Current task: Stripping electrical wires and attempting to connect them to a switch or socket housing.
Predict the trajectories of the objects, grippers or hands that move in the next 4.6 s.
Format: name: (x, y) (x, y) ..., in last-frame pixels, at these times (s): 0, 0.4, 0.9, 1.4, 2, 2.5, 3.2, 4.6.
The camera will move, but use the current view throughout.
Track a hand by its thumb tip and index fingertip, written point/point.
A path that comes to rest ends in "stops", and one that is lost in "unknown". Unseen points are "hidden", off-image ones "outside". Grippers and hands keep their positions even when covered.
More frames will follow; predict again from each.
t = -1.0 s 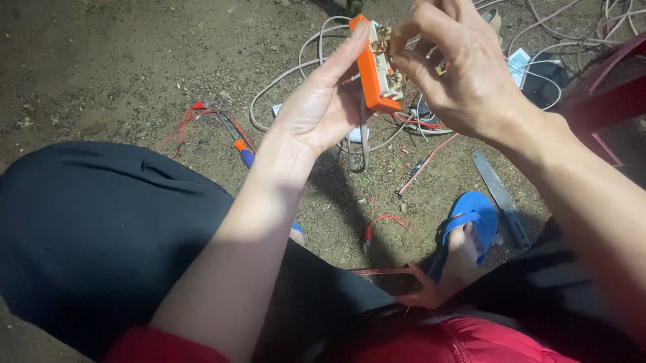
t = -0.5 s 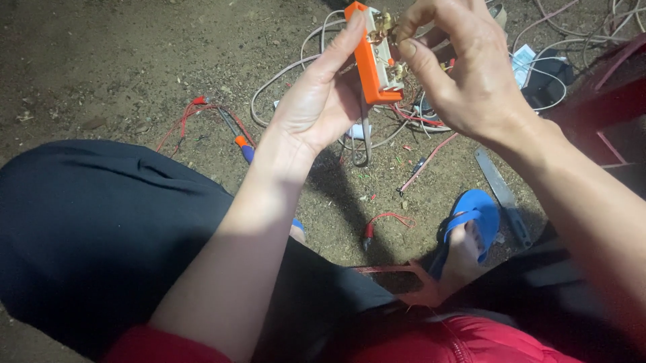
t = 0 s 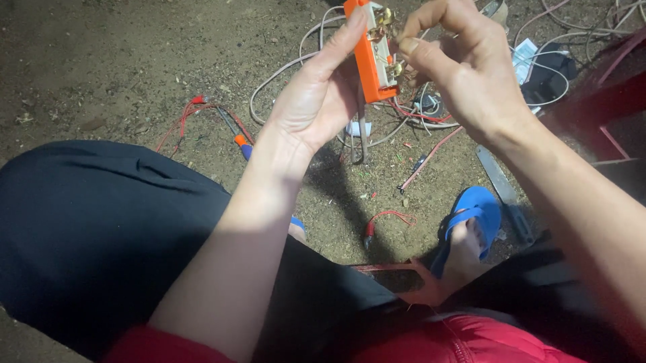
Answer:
orange and white socket housing with cord: (371, 50) (372, 47) (369, 48) (373, 59) (373, 65) (373, 65) (375, 61) (378, 71)
left hand: (360, 21)/(382, 15) (356, 16)/(380, 15) (357, 16)/(378, 14) (362, 27)/(375, 30) (361, 32)/(373, 37) (358, 37)/(368, 38) (356, 32)/(368, 29) (368, 39)/(378, 40)
right hand: (402, 46)/(408, 43) (426, 7)/(415, 23) (388, 40)/(390, 47) (390, 56)/(392, 59) (391, 66)/(393, 67) (393, 64)/(396, 67) (399, 52)/(405, 52) (391, 72)/(402, 70)

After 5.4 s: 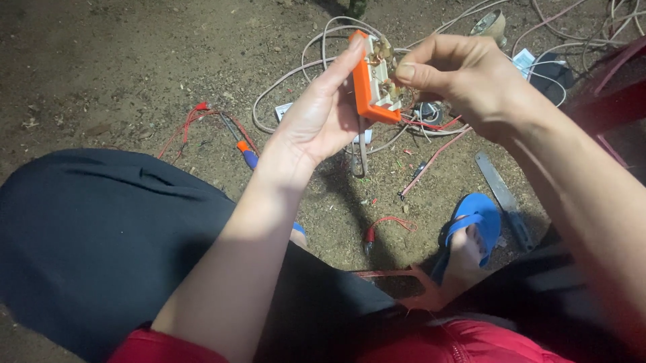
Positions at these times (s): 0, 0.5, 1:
orange and white socket housing with cord: (376, 78) (377, 85) (379, 99)
left hand: (363, 46)/(373, 51) (369, 51)/(393, 63) (382, 75)/(403, 82)
right hand: (398, 72)/(402, 74) (406, 79)/(404, 83) (408, 94)/(406, 101)

